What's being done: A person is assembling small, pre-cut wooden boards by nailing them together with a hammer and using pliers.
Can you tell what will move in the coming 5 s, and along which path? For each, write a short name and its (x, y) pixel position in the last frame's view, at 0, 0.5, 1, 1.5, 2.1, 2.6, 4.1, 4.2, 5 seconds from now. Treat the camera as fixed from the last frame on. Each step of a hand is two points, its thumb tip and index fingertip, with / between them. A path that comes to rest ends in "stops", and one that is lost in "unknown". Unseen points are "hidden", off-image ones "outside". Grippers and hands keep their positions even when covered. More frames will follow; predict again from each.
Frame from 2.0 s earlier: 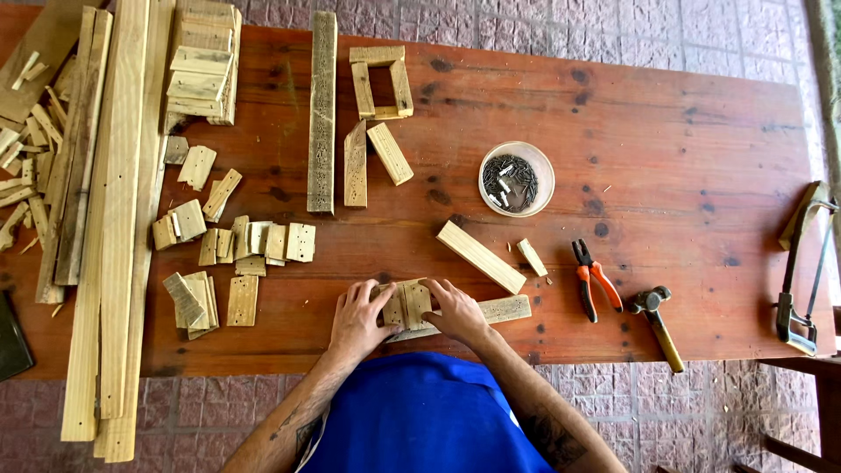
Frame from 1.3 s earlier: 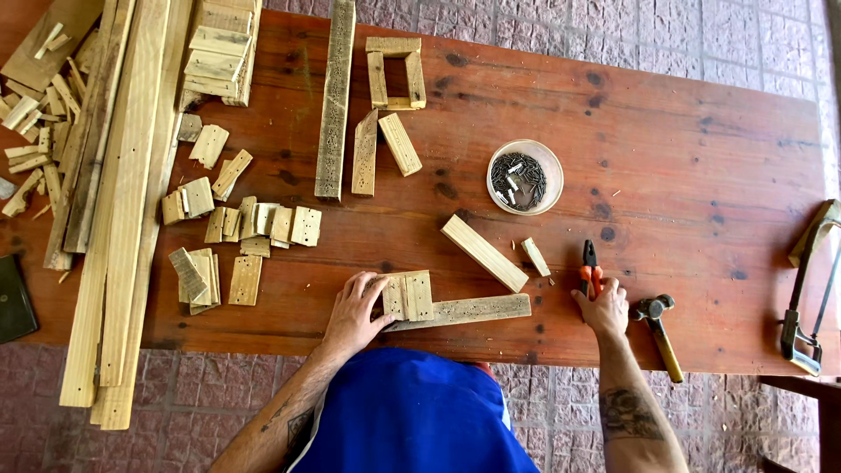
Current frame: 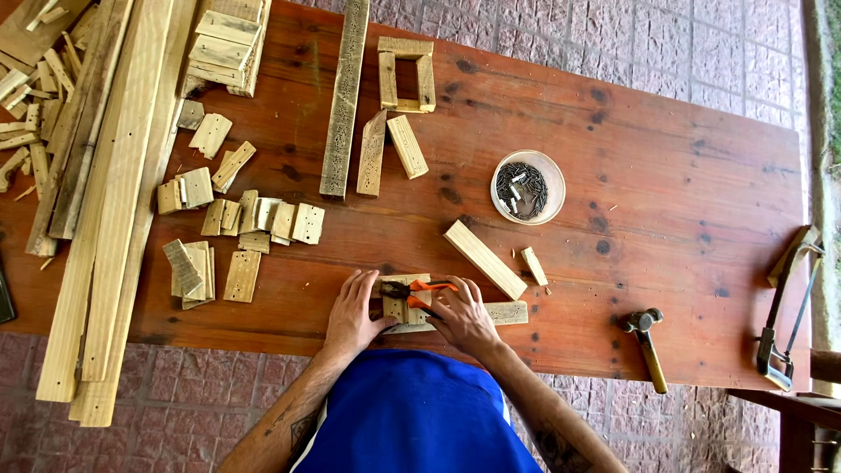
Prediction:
orange-handled pliers: (413, 292) (412, 291) (414, 292) (415, 292) (413, 292) (412, 296) (474, 274) stops
long weathered plank with dark knot: (455, 317) (455, 317) (455, 317) (454, 317) (453, 317) (452, 316) (434, 326) (434, 328) (423, 323)
left hand: (399, 322)/(378, 270) (398, 322)/(380, 274) (399, 321)/(382, 275) (397, 321)/(381, 274) (398, 322)/(381, 274) (397, 323)/(382, 272) (401, 309)/(408, 290) (397, 299)/(408, 287) (395, 294)/(395, 285)
right hand: (424, 320)/(437, 310) (427, 318)/(433, 310) (432, 320)/(435, 310) (426, 320)/(436, 311) (428, 322)/(434, 312) (427, 326)/(425, 297) (420, 293)/(422, 290) (418, 289)/(421, 288) (381, 278)/(386, 273)

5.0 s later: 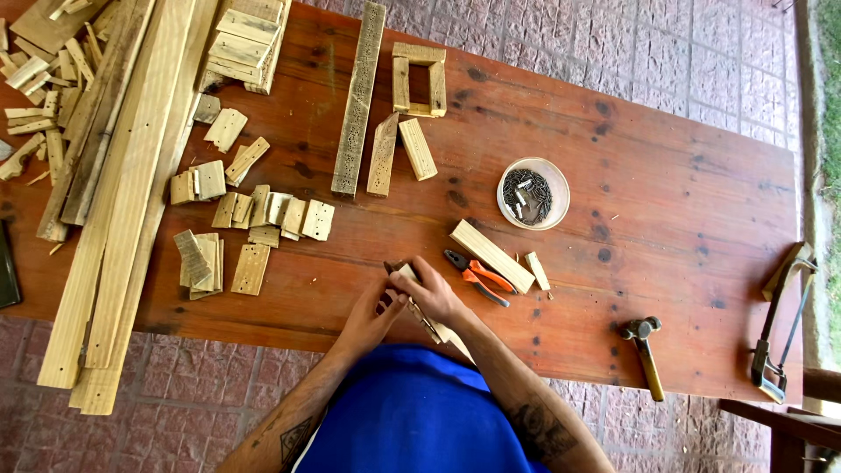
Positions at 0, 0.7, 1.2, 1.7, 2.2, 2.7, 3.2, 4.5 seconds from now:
long weathered plank with dark knot: (431, 322) (436, 315) (429, 323) (422, 327) (413, 322) (392, 322) (406, 306) (403, 302)
small thin wooden plate with nail holes: hidden (413, 254) (399, 267) (386, 280) (374, 292) (351, 278) (373, 257) (353, 268)
small thin wooden plate with nail holes: hidden (435, 287) (428, 295) (414, 303) (408, 303) (376, 300) (393, 279) (391, 267)
short speckled wooden block: (415, 284) (452, 281) (446, 283) (428, 292) (470, 298) (459, 284) stops
left hand: (405, 293)/(404, 284) (439, 315)/(432, 267) (420, 313)/(424, 276) (412, 311)/(405, 290) (397, 300)/(372, 293) (373, 284)/(346, 272) (385, 267)/(374, 249) (364, 251)/(359, 239)
right hand: (392, 276)/(395, 272) (429, 234)/(424, 232) (410, 232)/(402, 237) (402, 245)/(405, 241) (457, 251)/(462, 240) (390, 319)/(399, 301) (395, 305)/(400, 289) (400, 285)/(404, 271)

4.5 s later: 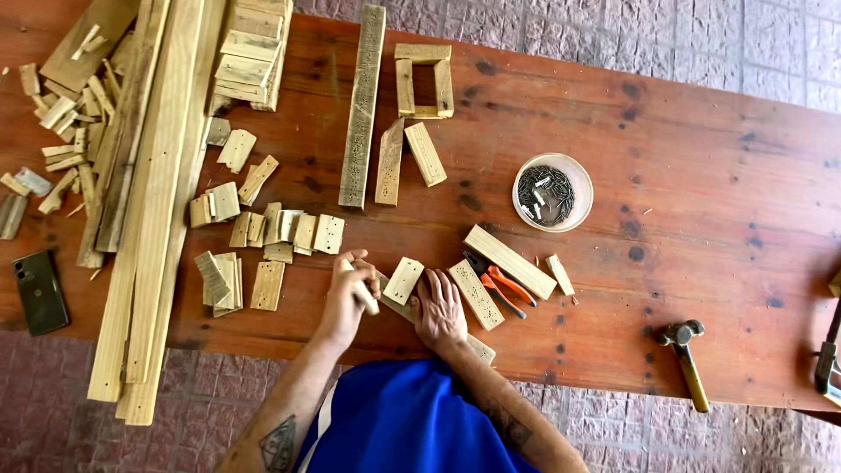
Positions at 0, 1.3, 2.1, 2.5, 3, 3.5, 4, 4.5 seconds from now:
small thin wooden plate with nail holes: (360, 288) (452, 296) (525, 337) (624, 304) (623, 328) (607, 324) (592, 316) (594, 333)
left hand: (370, 271)/(366, 257) (453, 280)/(448, 276) (515, 323)/(518, 337) (513, 303)/(504, 311) (602, 311)/(599, 305) (619, 354)/(612, 349) (593, 329)/(582, 322) (598, 330)/(585, 328)
right hand: (413, 298)/(418, 282) (455, 315)/(460, 300) (531, 332)/(526, 295) (637, 299)/(623, 281) (637, 324)/(623, 309) (607, 314)/(591, 297) (604, 315)/(602, 296) (587, 333)/(589, 327)

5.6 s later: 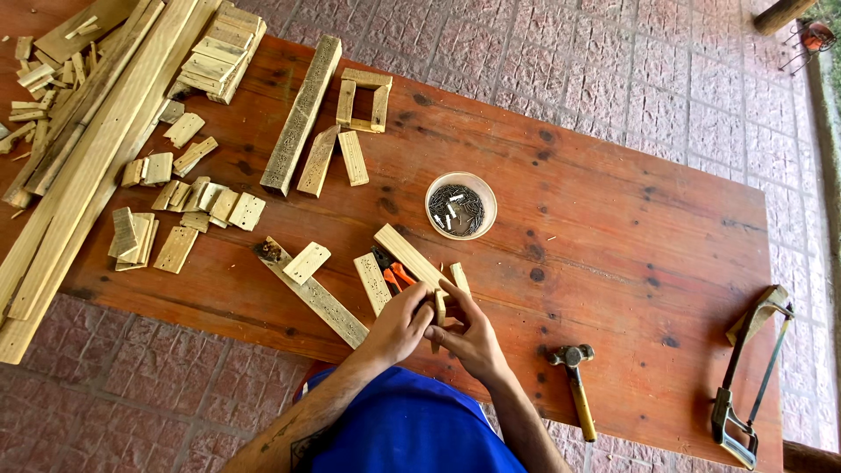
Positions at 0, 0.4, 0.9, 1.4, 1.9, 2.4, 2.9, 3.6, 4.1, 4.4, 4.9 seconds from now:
small thin wooden plate with nail holes: (438, 317) (455, 315) (520, 310) (439, 329) (229, 291) (133, 236) (121, 231) stops
small thin wooden plate with nail holes: (306, 261) (306, 261) (306, 261) (306, 261) (306, 261) (306, 261) (306, 263) (292, 257) (288, 258) stops
left hand: (432, 301)/(435, 305) (444, 300)/(443, 315) (446, 261)/(434, 271) (442, 312)/(437, 323) (226, 301)/(224, 293) (124, 248)/(107, 246) (276, 278)/(280, 235) (298, 295)/(302, 245) stops
right hand: (422, 327)/(439, 285) (459, 310)/(460, 288) (529, 301)/(527, 286) (417, 343)/(433, 302) (373, 316)/(375, 302) (324, 301)/(337, 293) (313, 257)/(343, 252) (288, 264)/(306, 262) (283, 264)/(307, 269) (285, 266)/(307, 272) (287, 269)/(292, 261)

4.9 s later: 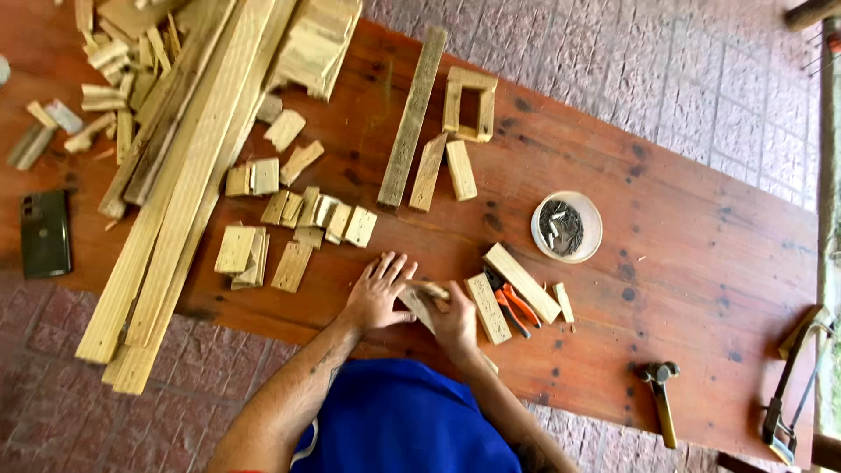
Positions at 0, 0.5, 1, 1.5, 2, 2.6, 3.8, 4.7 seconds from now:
small thin wooden plate with nail holes: (430, 290) (483, 290) (446, 296) (445, 304) (450, 311) (454, 310) (512, 318) (590, 343)
left hand: (414, 322)/(415, 268) (419, 289)/(428, 279) (455, 288)/(456, 281) (445, 273)/(462, 287) (446, 287)/(446, 288) (423, 291)/(421, 295) (371, 306)/(372, 299) (558, 276)/(543, 265)
right hand: (421, 299)/(427, 291) (485, 294)/(487, 285) (459, 308)/(447, 301) (459, 300)/(460, 291) (455, 305)/(459, 292) (454, 307)/(461, 284) (512, 313)/(516, 295) (585, 337)/(582, 320)

